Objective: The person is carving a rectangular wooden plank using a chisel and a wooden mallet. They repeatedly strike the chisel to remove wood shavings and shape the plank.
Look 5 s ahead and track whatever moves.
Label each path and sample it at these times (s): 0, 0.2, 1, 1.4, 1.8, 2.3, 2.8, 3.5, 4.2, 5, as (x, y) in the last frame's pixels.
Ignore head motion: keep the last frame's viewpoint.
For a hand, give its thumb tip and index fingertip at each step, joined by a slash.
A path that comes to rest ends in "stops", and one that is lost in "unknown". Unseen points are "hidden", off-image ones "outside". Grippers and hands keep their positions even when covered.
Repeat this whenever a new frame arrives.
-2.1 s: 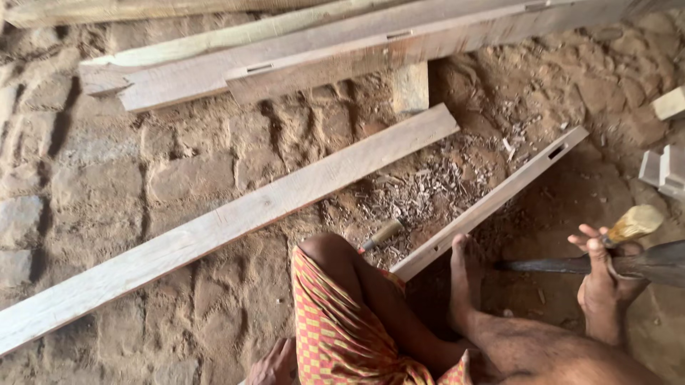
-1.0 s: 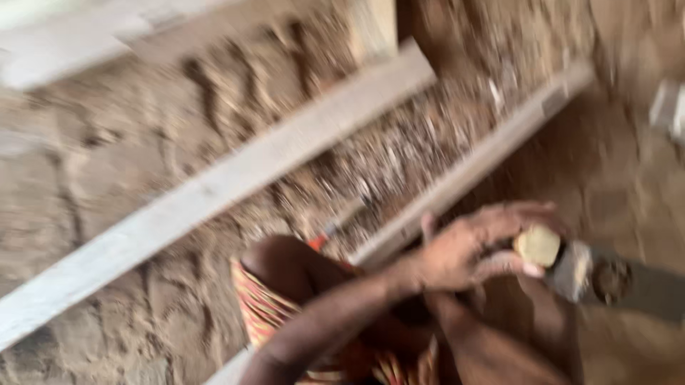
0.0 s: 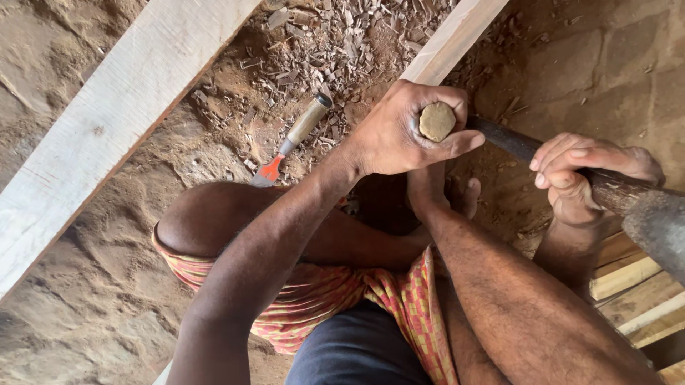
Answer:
wooden-handled steel chisel: (436, 122) (437, 119) (433, 138) (415, 120) (431, 125) (435, 113) (429, 163) (471, 113) (480, 136) (458, 71)
iron-headed adze hammer with dark handle: (610, 189) (619, 186) (624, 163) (604, 120) outside (530, 133) (600, 197) (638, 229) (630, 229) (639, 228)
left hand: (476, 143)/(446, 139) (480, 140)/(448, 136) (457, 151)/(444, 141) (435, 147)/(433, 130) (446, 140)/(446, 137) (454, 139)/(461, 120) (455, 179)/(464, 163) (510, 141)/(480, 131) (499, 150)/(492, 146) (495, 105)/(483, 102)
right hand: (565, 180)/(574, 152) (576, 180)/(582, 152) (566, 138)/(579, 124) (515, 160)/(560, 137) (553, 183)/(636, 130) (481, 137)/(501, 104) (530, 169)/(534, 168) (587, 199)/(619, 194) (418, 152)/(434, 143) (406, 155)/(425, 136)

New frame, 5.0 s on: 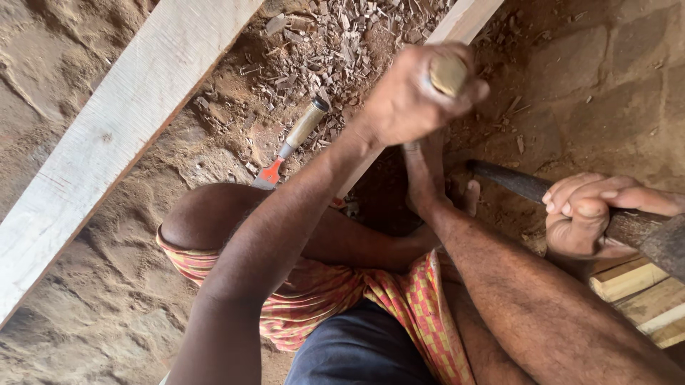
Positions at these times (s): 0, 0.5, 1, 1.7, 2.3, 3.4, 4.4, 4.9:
wooden-handled steel chisel: (446, 75) (459, 91) (440, 125) (452, 105) (453, 64) (431, 59) (281, 130) (311, 119)
iron-headed adze hammer with dark handle: (632, 228) (614, 178) (603, 130) (651, 191) (590, 123) (605, 154) (649, 167) (622, 209)
left hand: (484, 107)/(472, 105) (485, 112)/(474, 102) (464, 139)/(465, 119) (479, 111)/(468, 105) (448, 94)/(463, 79) (448, 56)/(447, 52) (379, 123)/(388, 96) (366, 70)/(353, 90)
right hand: (401, 157)/(420, 138) (405, 161)/(425, 136) (476, 160)/(523, 111) (421, 149)/(452, 110) (501, 144)/(536, 117) (528, 120)/(565, 119) (576, 124)/(614, 126) (556, 156)/(595, 165)

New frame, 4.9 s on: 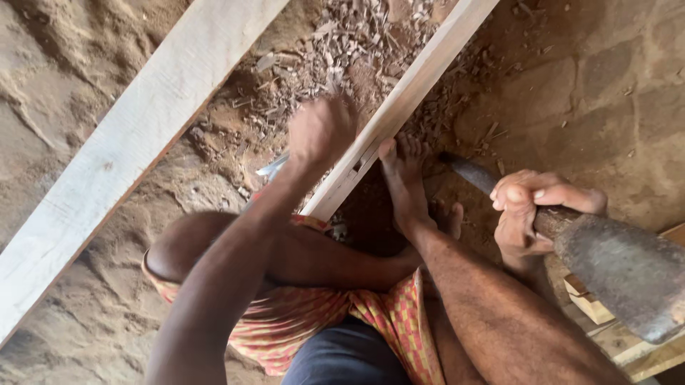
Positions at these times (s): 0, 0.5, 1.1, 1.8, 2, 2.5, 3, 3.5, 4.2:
wooden-handled steel chisel: (300, 148) (373, 136) (401, 157) (419, 137) (418, 147) (437, 120) (422, 158) (411, 159) (439, 166)
iron-headed adze hammer with dark handle: (578, 237) (581, 253) (576, 248) (619, 184) (560, 162) (540, 159) (543, 153) (544, 166) (540, 169)
left hand: (350, 104)/(339, 121) (424, 158)/(400, 145) (438, 174)/(412, 171) (432, 161)/(428, 149) (437, 161)/(431, 151) (439, 153)/(425, 152) (442, 164)/(443, 151) (435, 159)/(423, 161) (411, 180)/(446, 150)
right hand: (518, 187)/(552, 196) (523, 203)/(555, 206) (528, 201)/(556, 203) (425, 178)/(434, 160) (423, 172)/(431, 161) (529, 124)/(520, 126) (527, 134)/(533, 146) (504, 140)/(520, 142) (507, 146)/(528, 148)

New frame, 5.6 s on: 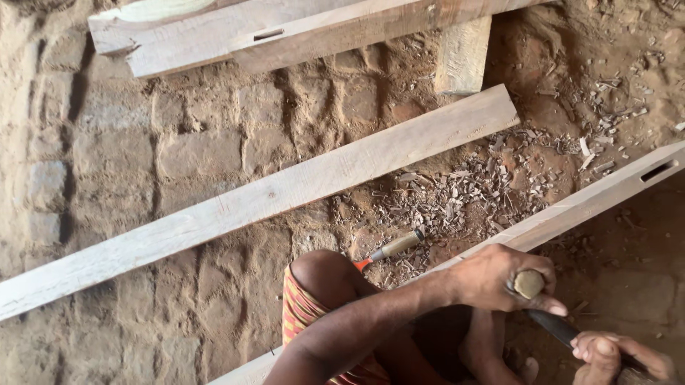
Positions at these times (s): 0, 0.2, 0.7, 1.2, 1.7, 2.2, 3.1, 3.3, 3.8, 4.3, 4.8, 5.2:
wooden-handled steel chisel: (528, 283) (521, 270) (538, 282) (536, 273) (545, 280) (542, 294) (531, 294) (542, 282) (540, 272) (537, 270) (532, 265) (473, 293)
iron-headed adze hammer with dark handle: (594, 348) (597, 352) (595, 359) outside outside outside outside outside outside outside (608, 305) outside
left hand: (555, 311)/(541, 292) (556, 316)/(549, 291) (568, 314)/(537, 303) (572, 302)/(542, 290) (582, 312)/(546, 299) (573, 318)/(552, 310) (544, 315)/(544, 304) (558, 305)/(560, 289) (555, 300)/(550, 292) (551, 301)/(542, 295) (551, 289)/(555, 255) (528, 291)/(511, 295)
right hand: (603, 336)/(587, 351) (599, 340)/(586, 356) (603, 351)/(592, 368) (605, 373)/(623, 378) (614, 377)/(637, 382) (612, 383)/(625, 380) (488, 295)/(513, 286) (466, 294)/(486, 290) (467, 288)/(489, 289) (587, 349)/(616, 353) (560, 327)/(587, 336) (639, 314)/(673, 326)

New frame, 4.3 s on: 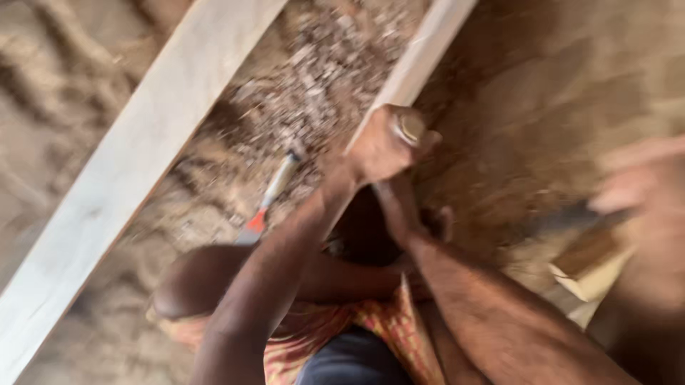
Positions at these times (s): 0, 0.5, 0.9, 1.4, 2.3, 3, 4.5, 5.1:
wooden-handled steel chisel: (408, 127) (401, 125) (358, 189) (400, 112) (398, 117) (371, 114) (278, 184) (373, 142)
iron-headed adze hammer with dark handle: (599, 209) (477, 127) (572, 178) (569, 155) (561, 143) (563, 167) (502, 228) (499, 175)
left hand: (429, 154)/(421, 150) (425, 142)/(418, 101) (404, 160)/(393, 169) (410, 104)/(404, 118) (416, 89)/(398, 102) (395, 92)/(388, 112) (339, 186)/(323, 176) (400, 152)/(388, 128)
right hand: (463, 199)/(488, 183) (444, 171)/(468, 164) (499, 133)/(527, 132) (511, 123)/(536, 124) (500, 114)/(510, 114) (496, 132)/(512, 129) (368, 165)/(370, 149) (463, 139)/(488, 139)

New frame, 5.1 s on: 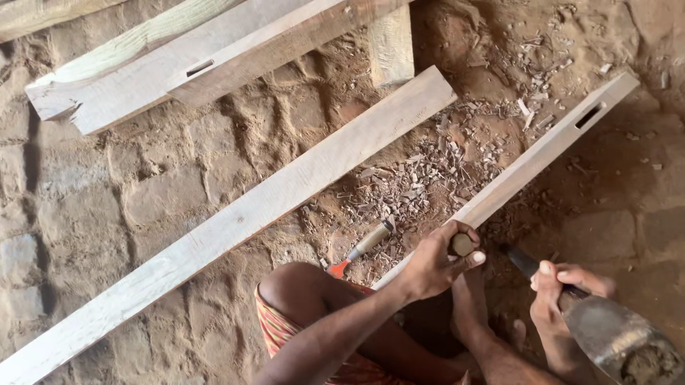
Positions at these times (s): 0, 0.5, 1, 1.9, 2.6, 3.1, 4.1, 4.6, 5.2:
wooden-handled steel chisel: (461, 245) (435, 239) (426, 264) (439, 234) (449, 249) (451, 248) (460, 250) (464, 268) (468, 261)
iron-headed adze hammer with dark handle: (583, 313) (573, 320) (551, 331) (556, 319) (583, 360) (588, 373) (595, 381) (654, 348) outside
left hand: (485, 260)/(477, 238) (472, 260)/(464, 248) (466, 298)/(455, 281) (467, 253)/(455, 240) (482, 271)/(468, 256) (490, 263)/(466, 262) (498, 269)/(476, 264) (497, 287)/(480, 279) (487, 286)/(480, 277)
right hand: (548, 269)/(574, 276) (523, 282)/(533, 268) (525, 308)/(515, 278) (516, 290)/(525, 288) (534, 309)/(539, 306) (535, 321)/(542, 316) (540, 332)/(548, 321) (570, 296)/(597, 289) (653, 308)/(661, 308)

